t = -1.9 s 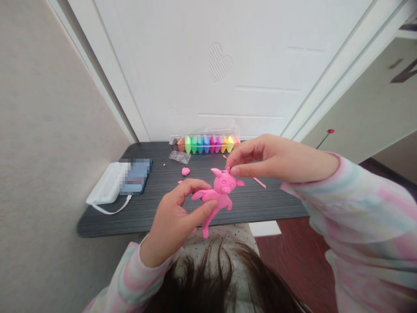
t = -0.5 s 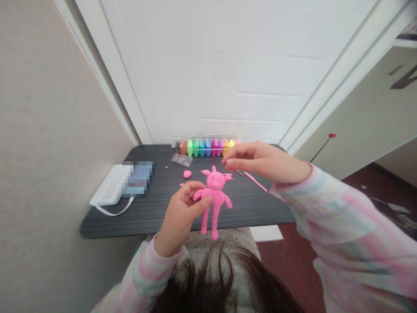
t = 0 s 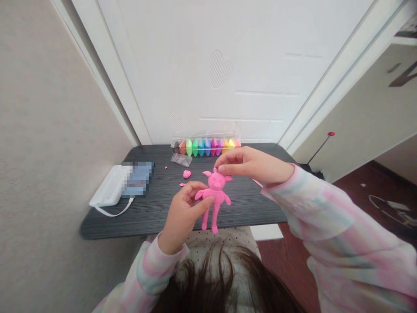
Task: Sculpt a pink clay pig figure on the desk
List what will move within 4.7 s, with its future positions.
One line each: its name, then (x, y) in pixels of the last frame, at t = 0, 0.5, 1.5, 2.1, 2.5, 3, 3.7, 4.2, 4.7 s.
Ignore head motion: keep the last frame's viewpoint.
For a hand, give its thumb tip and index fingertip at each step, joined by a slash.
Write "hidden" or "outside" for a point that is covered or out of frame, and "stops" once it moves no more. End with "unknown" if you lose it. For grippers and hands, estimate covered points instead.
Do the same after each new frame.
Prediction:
pink clay pig figure: (213, 197) (212, 196) (211, 195) (212, 194) (202, 188) (207, 186) stops
left hand: (213, 197)/(208, 191) (213, 196)/(208, 192) (212, 195)/(211, 191) (212, 195)/(211, 190) (202, 189)/(201, 184) (205, 192)/(202, 190) (205, 192)/(204, 190) (203, 191)/(203, 188) (209, 194)/(201, 184)
right hand: (219, 171)/(216, 174) (213, 173)/(209, 176) (212, 177)/(211, 177) (211, 178)/(209, 177) (206, 189)/(201, 185) (206, 184)/(205, 184) (205, 187)/(201, 184) stops

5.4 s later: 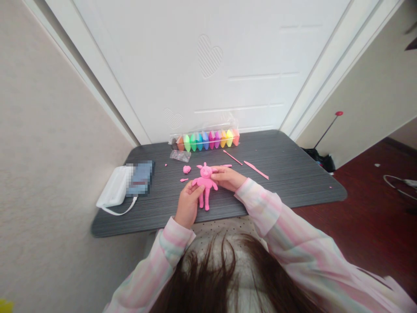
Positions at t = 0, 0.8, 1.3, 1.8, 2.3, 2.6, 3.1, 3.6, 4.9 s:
pink clay pig figure: (205, 183) (206, 186) (206, 185) (203, 181) (207, 169) stops
left hand: (205, 185)/(204, 182) (205, 187)/(204, 186) (206, 187)/(204, 184) (203, 185)/(200, 182) (196, 184)/(195, 180) (200, 179)/(194, 170) (206, 171)/(205, 164) stops
right hand: (209, 177)/(203, 177) (212, 180)/(204, 176) (215, 167)/(206, 167) (206, 184)/(202, 180) (209, 172)/(207, 169) (209, 173)/(207, 169) (208, 174)/(205, 166) (209, 181)/(205, 178) (209, 181)/(208, 181)

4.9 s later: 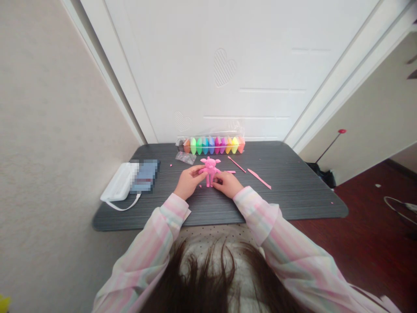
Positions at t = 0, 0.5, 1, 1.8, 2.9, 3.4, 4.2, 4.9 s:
right hand: (212, 185)/(212, 185) (212, 184)/(210, 182) (214, 175)/(212, 170) stops

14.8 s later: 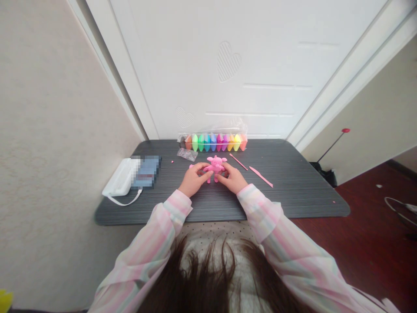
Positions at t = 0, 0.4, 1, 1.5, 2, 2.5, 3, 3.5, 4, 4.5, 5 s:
left hand: (213, 173)/(212, 167) (213, 173)/(212, 168) (213, 173)/(213, 168) (212, 172)/(212, 168) (212, 172)/(212, 165) (208, 167)/(210, 165) (205, 165)/(204, 163) (206, 166)/(204, 163) (208, 168)/(206, 164) (210, 170)/(208, 163) (211, 173)/(209, 164)
right hand: (216, 176)/(214, 168) (217, 174)/(214, 169) (216, 175)/(214, 166) (217, 172)/(215, 168) (216, 173)/(215, 166) (218, 171)/(217, 164) (222, 166)/(220, 162) (218, 169)/(217, 168) stops

